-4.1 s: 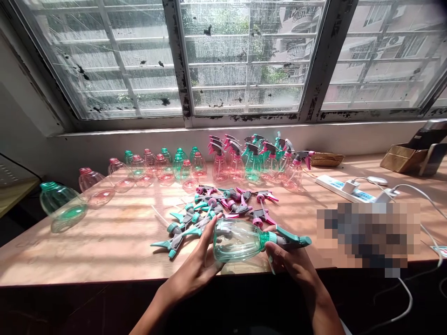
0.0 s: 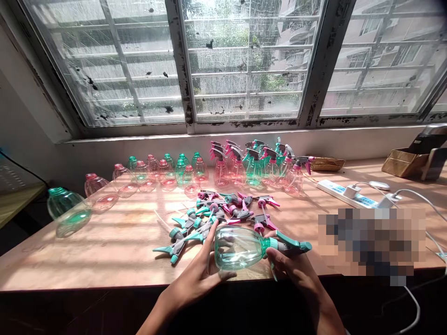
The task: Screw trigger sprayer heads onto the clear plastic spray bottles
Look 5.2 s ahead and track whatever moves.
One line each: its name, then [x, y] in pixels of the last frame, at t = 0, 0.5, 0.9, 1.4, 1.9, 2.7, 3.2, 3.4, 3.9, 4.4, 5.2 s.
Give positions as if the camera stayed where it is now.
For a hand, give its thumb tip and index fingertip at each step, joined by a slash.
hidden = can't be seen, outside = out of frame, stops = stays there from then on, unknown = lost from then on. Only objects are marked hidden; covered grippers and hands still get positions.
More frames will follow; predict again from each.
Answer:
right hand: [268, 247]/[271, 251] [266, 245]/[268, 248] [264, 247]/[266, 248] [266, 247]/[265, 244] [267, 248]/[267, 247] [268, 246]/[266, 241] [266, 249]/[265, 246] [268, 248]/[264, 242] [269, 248]/[265, 243] [265, 250]/[266, 247] unknown

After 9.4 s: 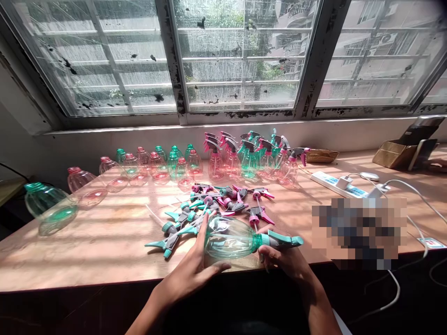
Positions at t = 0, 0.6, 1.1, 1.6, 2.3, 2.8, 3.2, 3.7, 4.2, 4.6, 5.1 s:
right hand: [255, 247]/[260, 246] [256, 240]/[259, 237] [258, 241]/[259, 235] [256, 243]/[260, 236] [257, 243]/[259, 234] [255, 244]/[258, 235] [258, 242]/[258, 236] [257, 242]/[256, 237] [258, 242]/[258, 236] stops

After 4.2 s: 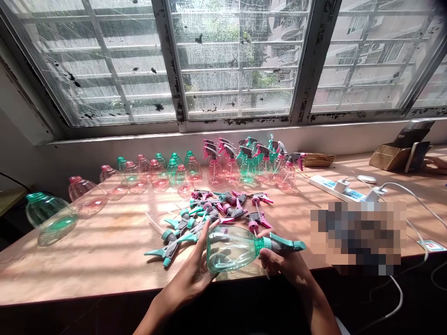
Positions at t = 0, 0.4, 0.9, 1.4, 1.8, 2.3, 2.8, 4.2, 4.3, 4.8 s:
left hand: [223, 268]/[204, 220] [223, 266]/[205, 219] [222, 265]/[206, 221] [222, 264]/[206, 220] [223, 267]/[206, 221] [222, 265]/[207, 221] [217, 261]/[207, 222] [218, 263]/[213, 220] [219, 267]/[211, 222] [219, 269]/[210, 220]

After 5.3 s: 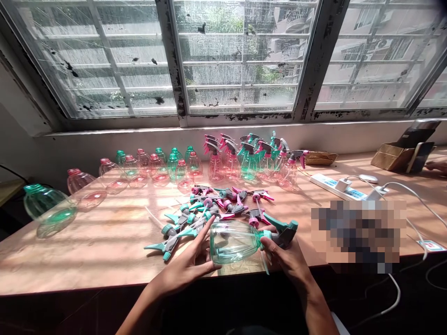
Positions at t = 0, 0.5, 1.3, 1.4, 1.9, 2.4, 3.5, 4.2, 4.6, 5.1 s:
right hand: [262, 237]/[261, 235] [262, 237]/[261, 237] [259, 243]/[260, 238] [257, 245]/[260, 239] [256, 243]/[256, 239] stops

